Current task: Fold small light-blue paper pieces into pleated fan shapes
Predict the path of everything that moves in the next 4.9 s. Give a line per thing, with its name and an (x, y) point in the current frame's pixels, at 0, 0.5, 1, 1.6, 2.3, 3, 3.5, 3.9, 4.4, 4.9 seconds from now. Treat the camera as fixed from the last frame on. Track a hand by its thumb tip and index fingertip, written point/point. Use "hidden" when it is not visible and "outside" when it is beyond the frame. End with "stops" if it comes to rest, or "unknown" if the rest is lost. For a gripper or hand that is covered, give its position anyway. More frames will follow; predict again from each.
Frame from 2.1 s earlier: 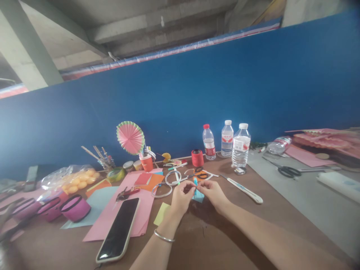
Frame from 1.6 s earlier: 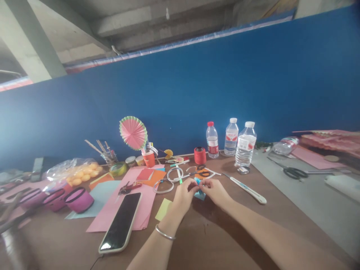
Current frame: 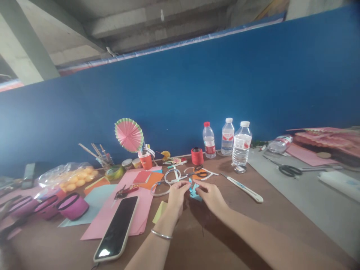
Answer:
left hand: (191, 184)/(190, 184) (195, 186)/(195, 187) (197, 187)/(197, 189) (195, 186)/(195, 188) (197, 189)/(196, 184) (195, 187)/(197, 185) (196, 189)/(197, 185) (197, 190)/(196, 185) (194, 187)/(193, 187) (193, 189)/(194, 186)

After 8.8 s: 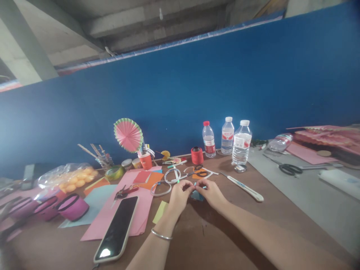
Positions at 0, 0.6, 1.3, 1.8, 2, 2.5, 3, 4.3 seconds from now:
right hand: (197, 187)/(197, 189) (197, 186)/(197, 189) (204, 177)/(206, 184) (199, 190)/(196, 187) (198, 190)/(196, 191) (199, 187)/(197, 187) (200, 183)/(198, 182) (199, 183)/(196, 181)

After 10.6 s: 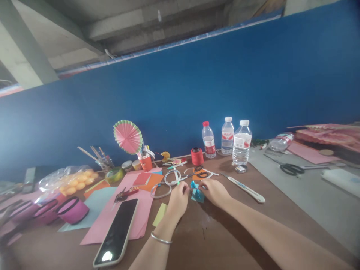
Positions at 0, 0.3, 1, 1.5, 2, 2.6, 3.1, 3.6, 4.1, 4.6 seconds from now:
left hand: (188, 188)/(188, 192) (188, 189)/(189, 192) (192, 187)/(193, 190) (190, 184)/(189, 188) (197, 189)/(190, 186) (192, 185)/(188, 184) (195, 188)/(192, 183) (198, 193)/(196, 185) stops
right hand: (201, 187)/(201, 189) (202, 186)/(201, 189) (199, 190)/(196, 188) (199, 187)/(198, 189) (198, 186)/(198, 189) (202, 184)/(200, 181) (197, 188)/(195, 192) (198, 187)/(197, 187) (199, 187)/(199, 190) (200, 187)/(200, 191)

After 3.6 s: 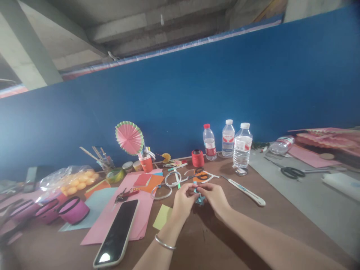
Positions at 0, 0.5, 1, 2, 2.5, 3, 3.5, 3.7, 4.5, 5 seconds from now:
left hand: (199, 195)/(197, 187) (199, 195)/(197, 188) (197, 196)/(198, 188) (197, 192)/(197, 192) (197, 190)/(198, 190) (195, 191)/(196, 192) (191, 186)/(192, 187) stops

